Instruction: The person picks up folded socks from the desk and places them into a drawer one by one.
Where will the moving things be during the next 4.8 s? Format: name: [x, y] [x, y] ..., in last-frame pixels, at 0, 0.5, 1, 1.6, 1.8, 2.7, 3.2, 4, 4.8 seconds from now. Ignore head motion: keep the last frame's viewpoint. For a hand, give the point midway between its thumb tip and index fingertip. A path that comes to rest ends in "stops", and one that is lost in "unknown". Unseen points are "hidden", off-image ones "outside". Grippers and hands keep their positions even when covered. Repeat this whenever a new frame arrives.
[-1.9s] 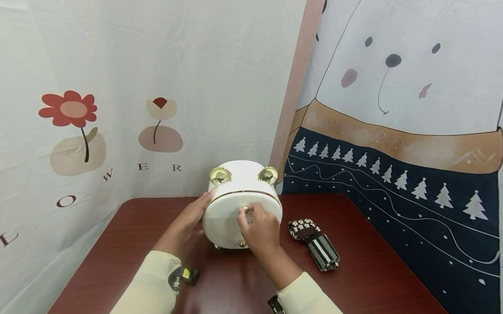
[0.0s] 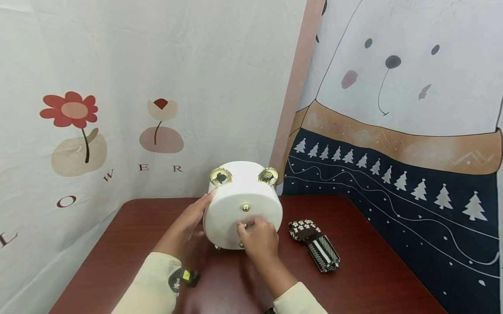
white rectangular drawer with gold knob: [242, 225] [243, 227] [244, 234] [244, 243] [245, 246] [245, 252] stops
right hand: [235, 225] [236, 230] [237, 238] [238, 249] [239, 253] [242, 259] [243, 261] [257, 249] [286, 242]

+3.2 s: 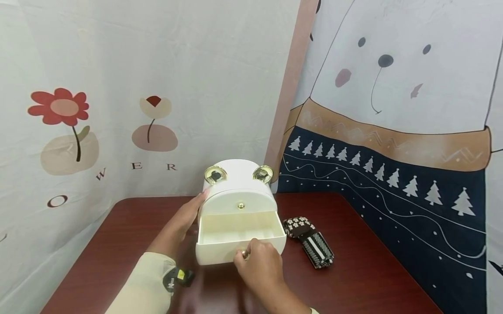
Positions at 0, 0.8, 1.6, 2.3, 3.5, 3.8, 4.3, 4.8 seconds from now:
right hand: [237, 259] [251, 246] [280, 240] [297, 229] [304, 246] stops

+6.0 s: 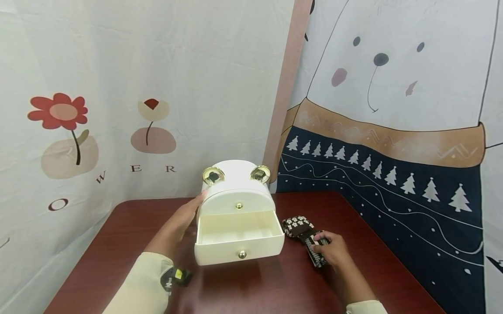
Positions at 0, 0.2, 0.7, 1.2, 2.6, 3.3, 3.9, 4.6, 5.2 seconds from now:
folded black-and-white striped socks: [317, 250] [317, 247] [315, 236] [312, 221] [274, 207] [259, 214] [250, 219] [234, 229] [234, 231]
right hand: [306, 245] [306, 241] [304, 230] [302, 215] [265, 203] [252, 213] [243, 222] [237, 232] [238, 229]

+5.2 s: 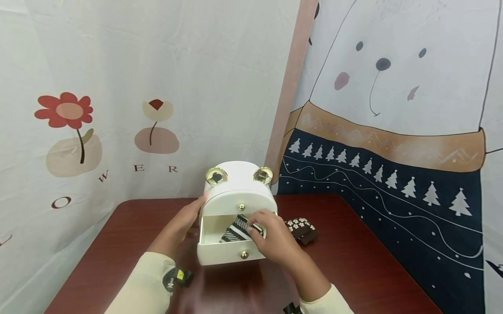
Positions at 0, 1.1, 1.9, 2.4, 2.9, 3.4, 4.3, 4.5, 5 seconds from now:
white rectangular drawer with gold knob: [241, 252] [241, 252] [241, 252] [241, 251] [239, 243] [238, 232] [238, 225] stops
right hand: [241, 229] [241, 242] [234, 255] [236, 256] [232, 247] [231, 237] [231, 228] stops

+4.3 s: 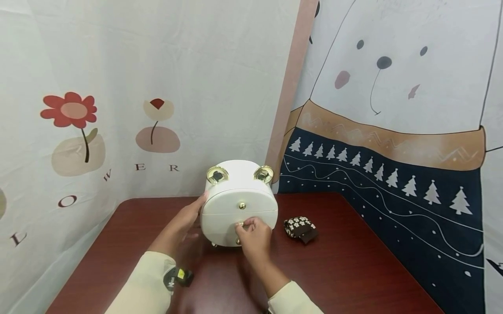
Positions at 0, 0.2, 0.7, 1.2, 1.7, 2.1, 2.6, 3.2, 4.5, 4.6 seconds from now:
white round-bottomed drawer with gold knob: [237, 241] [237, 241] [237, 241] [237, 241] [238, 240] [238, 239] [239, 245] [239, 253] [240, 260] [240, 260]
right hand: [231, 227] [232, 226] [231, 228] [232, 242] [230, 244] [230, 245] [230, 251] [232, 261] [252, 248] [251, 250]

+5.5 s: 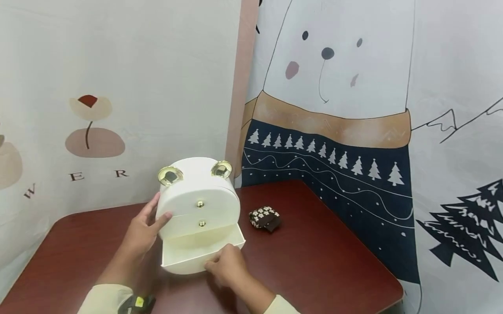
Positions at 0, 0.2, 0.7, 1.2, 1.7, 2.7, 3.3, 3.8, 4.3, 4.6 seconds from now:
folded brown floral socks: [265, 219] [265, 219] [265, 219] [259, 217] [261, 215] [257, 219] [255, 220] [254, 221] [258, 223] [260, 218]
right hand: [201, 268] [198, 269] [225, 241] [251, 212] [253, 210] [247, 214] [247, 216] [246, 217] [251, 217] [254, 212]

